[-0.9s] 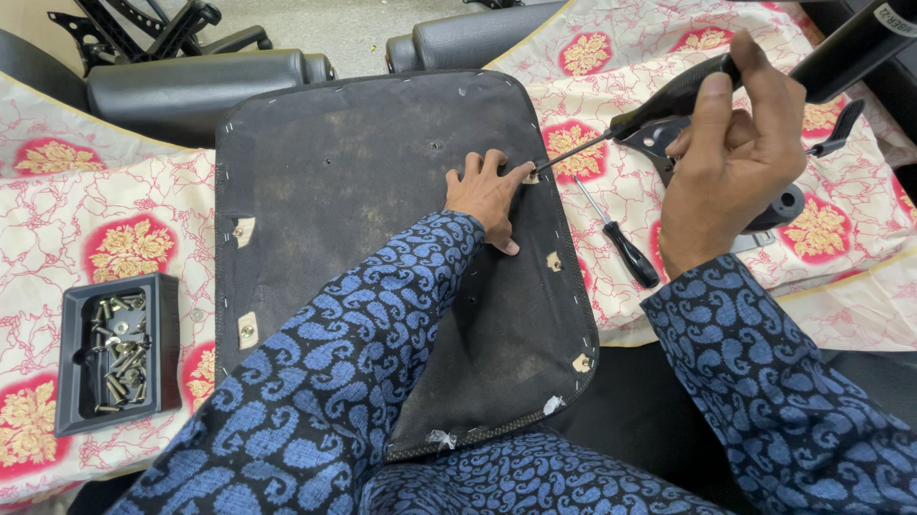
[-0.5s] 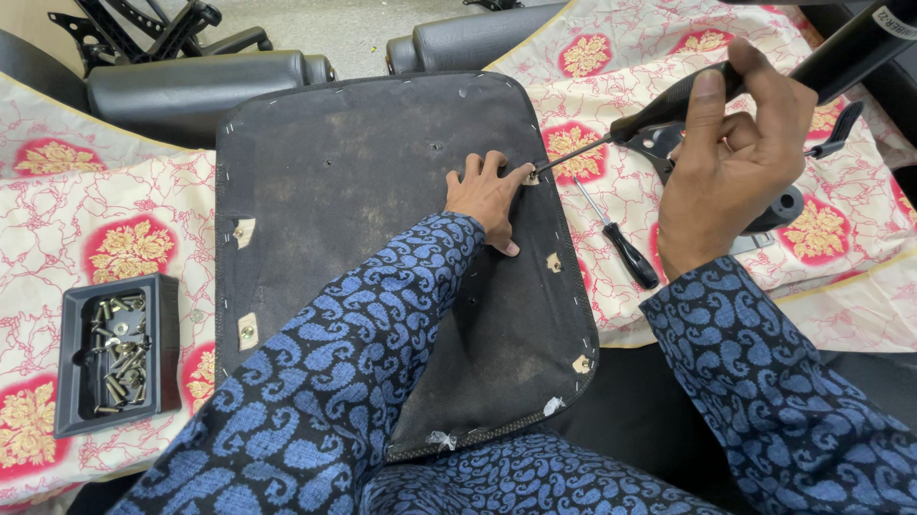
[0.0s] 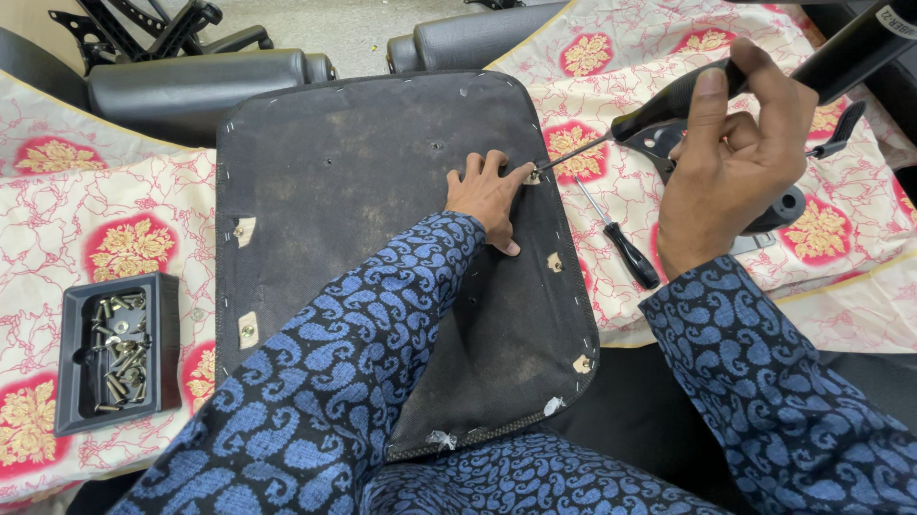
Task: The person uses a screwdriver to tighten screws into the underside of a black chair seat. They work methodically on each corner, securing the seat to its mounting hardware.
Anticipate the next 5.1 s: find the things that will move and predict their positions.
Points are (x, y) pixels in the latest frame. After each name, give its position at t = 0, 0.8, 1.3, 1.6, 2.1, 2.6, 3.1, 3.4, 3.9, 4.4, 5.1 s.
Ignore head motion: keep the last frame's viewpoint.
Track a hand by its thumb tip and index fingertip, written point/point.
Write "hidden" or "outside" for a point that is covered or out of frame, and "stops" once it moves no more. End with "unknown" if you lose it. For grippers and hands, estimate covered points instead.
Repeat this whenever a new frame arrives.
right hand: (715, 80)/(737, 47) (731, 87)/(743, 46) (721, 90)/(738, 51) (718, 84)/(740, 48) (701, 75)/(733, 48) (714, 75)/(736, 53) (712, 73)/(732, 53) (728, 94)/(749, 51) (730, 95)/(749, 51) (735, 94)/(755, 47) (730, 86)/(750, 44)

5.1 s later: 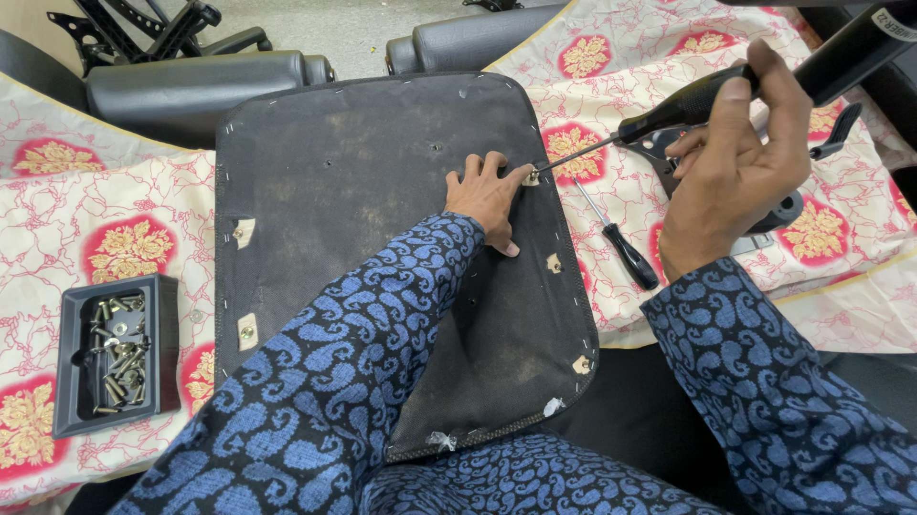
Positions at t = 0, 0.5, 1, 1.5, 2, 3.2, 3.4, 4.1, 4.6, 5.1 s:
large black-handled screwdriver: (663, 116) (665, 117) (667, 117) (668, 113) (671, 115) (670, 125) (675, 128) (679, 182) (631, 218) (586, 254)
right hand: (734, 87)/(754, 45) (731, 89)/(753, 49) (739, 102)/(759, 52) (737, 95)/(761, 51) (736, 102)/(771, 48) (721, 89)/(752, 61) (725, 101)/(772, 69) (747, 183)/(743, 172) (649, 229)/(667, 230) (619, 263)/(625, 250)

